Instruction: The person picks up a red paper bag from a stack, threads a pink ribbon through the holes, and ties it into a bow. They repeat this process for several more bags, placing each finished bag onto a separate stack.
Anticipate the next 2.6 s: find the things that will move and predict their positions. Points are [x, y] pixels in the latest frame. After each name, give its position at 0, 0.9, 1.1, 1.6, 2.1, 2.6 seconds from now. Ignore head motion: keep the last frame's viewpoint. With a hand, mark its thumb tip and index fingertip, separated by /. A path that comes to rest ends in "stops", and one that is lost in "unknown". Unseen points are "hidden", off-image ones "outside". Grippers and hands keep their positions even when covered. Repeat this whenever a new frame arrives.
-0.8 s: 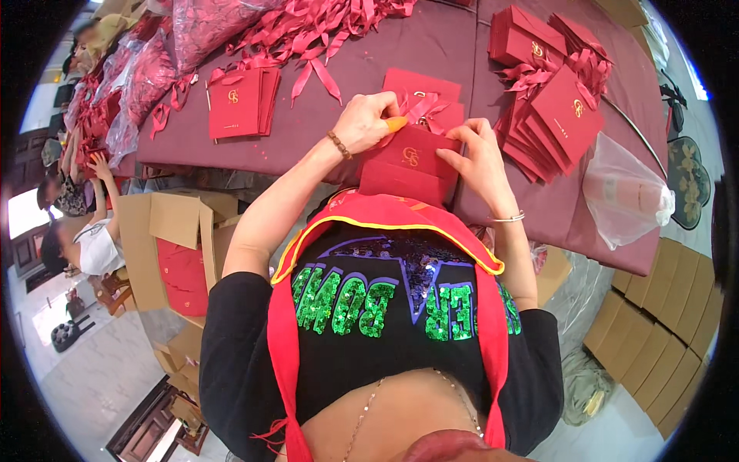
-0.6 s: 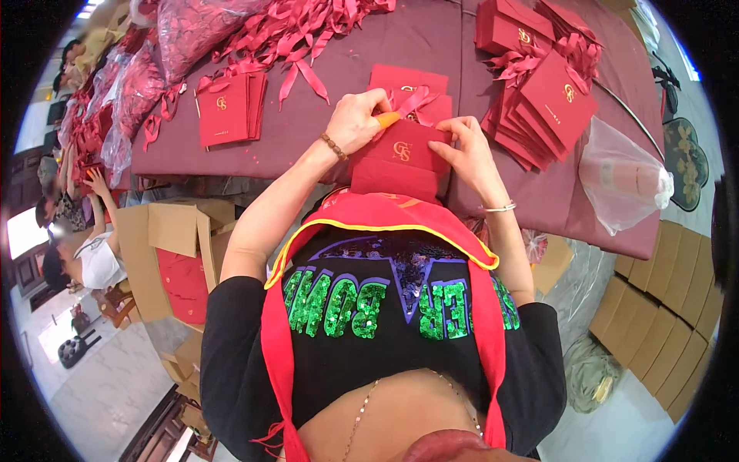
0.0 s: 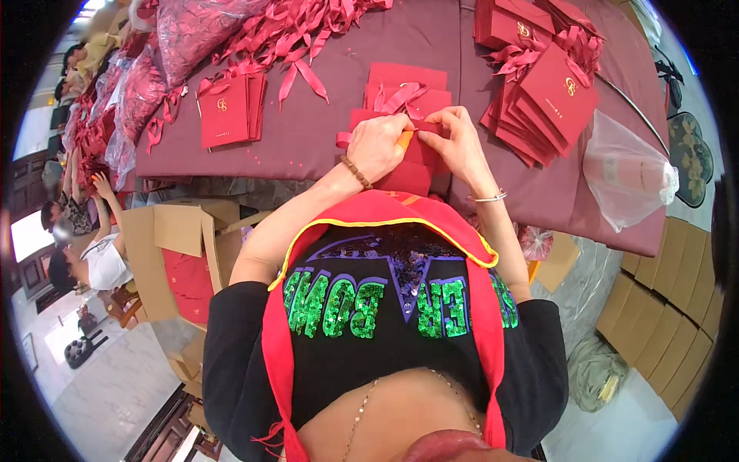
pink ribbon: [381, 132] [386, 129] [396, 130] [384, 152] [380, 140] [385, 69]
left hand: [409, 133]/[407, 127] [412, 132]/[415, 121] [411, 139]/[412, 121] [408, 126]/[400, 122] [406, 90]/[402, 96] [382, 41]/[391, 43]
right hand: [423, 136]/[430, 122] [424, 139]/[426, 128] [425, 141]/[426, 129] [418, 144]/[417, 132] stops

